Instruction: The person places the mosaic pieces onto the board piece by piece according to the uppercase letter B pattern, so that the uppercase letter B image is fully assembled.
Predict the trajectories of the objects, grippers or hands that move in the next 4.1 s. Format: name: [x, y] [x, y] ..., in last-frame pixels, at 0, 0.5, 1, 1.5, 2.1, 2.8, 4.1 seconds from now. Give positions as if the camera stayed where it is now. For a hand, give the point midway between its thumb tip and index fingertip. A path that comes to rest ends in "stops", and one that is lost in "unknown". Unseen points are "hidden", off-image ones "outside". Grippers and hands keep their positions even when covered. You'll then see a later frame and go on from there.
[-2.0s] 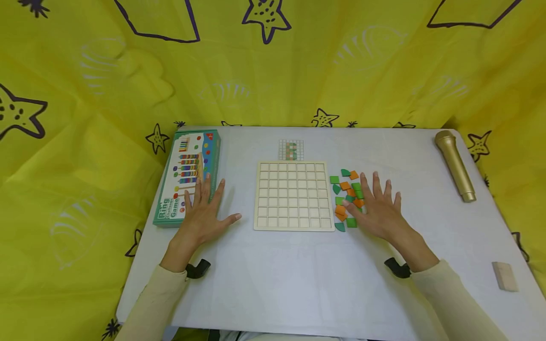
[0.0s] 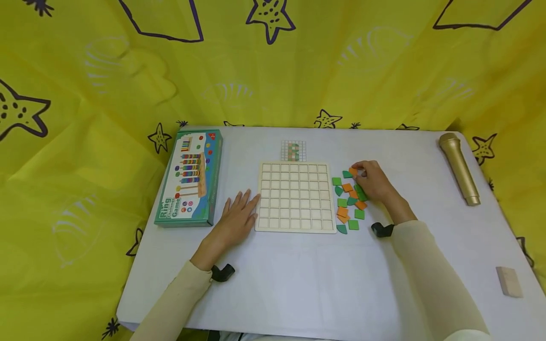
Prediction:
orange square tile: [353, 171] [352, 166] [324, 162] [291, 174] [285, 175] stops
right hand: [358, 172] [359, 165] [329, 161] [295, 172] [288, 176] [286, 178] [367, 187]

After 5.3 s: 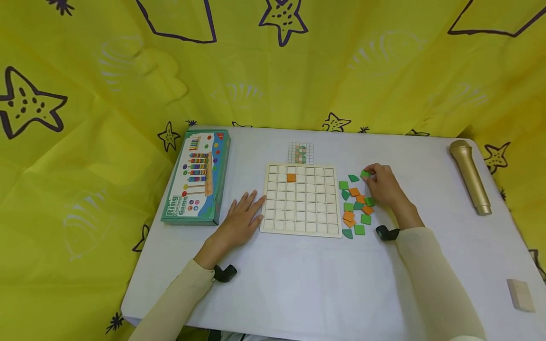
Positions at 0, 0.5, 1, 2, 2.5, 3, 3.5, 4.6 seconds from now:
green square tile: [365, 174] [337, 170] [304, 179] stops
teal quarter-circle tile: [353, 178] [353, 178] [353, 178] [353, 178] [353, 178] [352, 178] [349, 175] [311, 179]
right hand: [369, 174] [340, 169] [307, 179] [306, 181] [353, 172] [355, 177] [351, 175] [313, 180]

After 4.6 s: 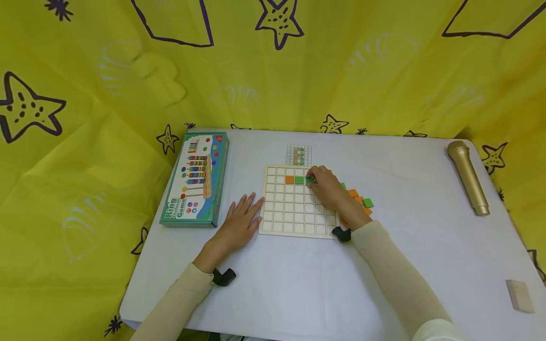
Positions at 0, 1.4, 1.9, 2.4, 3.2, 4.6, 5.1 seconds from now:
green square tile: [368, 203] [368, 203] [370, 197] [368, 189] [348, 179] [290, 187] [290, 189]
right hand: [311, 181] [366, 188] [380, 198] [374, 190] [352, 179] [292, 191] [300, 190]

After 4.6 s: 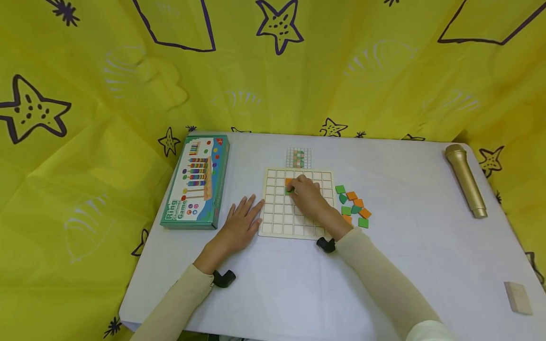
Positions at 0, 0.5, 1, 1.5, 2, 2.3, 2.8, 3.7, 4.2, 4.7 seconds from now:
orange square tile: [352, 195] [352, 195] [352, 195] [354, 188] [352, 192] [351, 190] [323, 188] [308, 192] stops
right hand: [291, 193] [300, 192] [354, 191] [358, 189] [356, 193] [355, 189] [326, 187] [312, 193] [313, 194] [339, 189]

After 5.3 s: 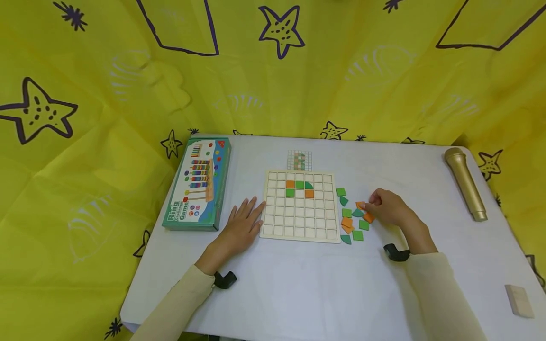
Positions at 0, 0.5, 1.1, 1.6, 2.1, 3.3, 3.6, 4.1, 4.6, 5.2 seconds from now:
orange square tile: [361, 206] [359, 200] [354, 198] [318, 194] [293, 202] stops
green square tile: [340, 191] [340, 191] [340, 191] [340, 191] [340, 191] [340, 191] [341, 190] [343, 186] [342, 189] [300, 199]
right hand: [372, 207] [367, 203] [358, 198] [322, 194] [295, 204] [348, 192] [347, 190] [346, 185] [344, 189] [304, 200]

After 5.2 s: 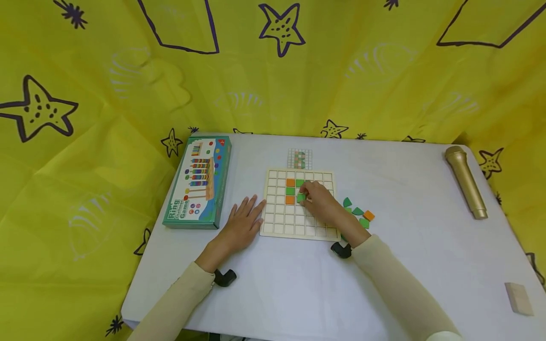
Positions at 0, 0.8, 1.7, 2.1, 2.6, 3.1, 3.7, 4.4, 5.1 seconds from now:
teal quarter-circle tile: [357, 211] hidden [358, 203] [357, 202] [352, 200] [314, 201] [309, 201] stops
right hand: [304, 199] [314, 200] [360, 205] [359, 203] [354, 202] [313, 205] [314, 204] [319, 197] [365, 210]

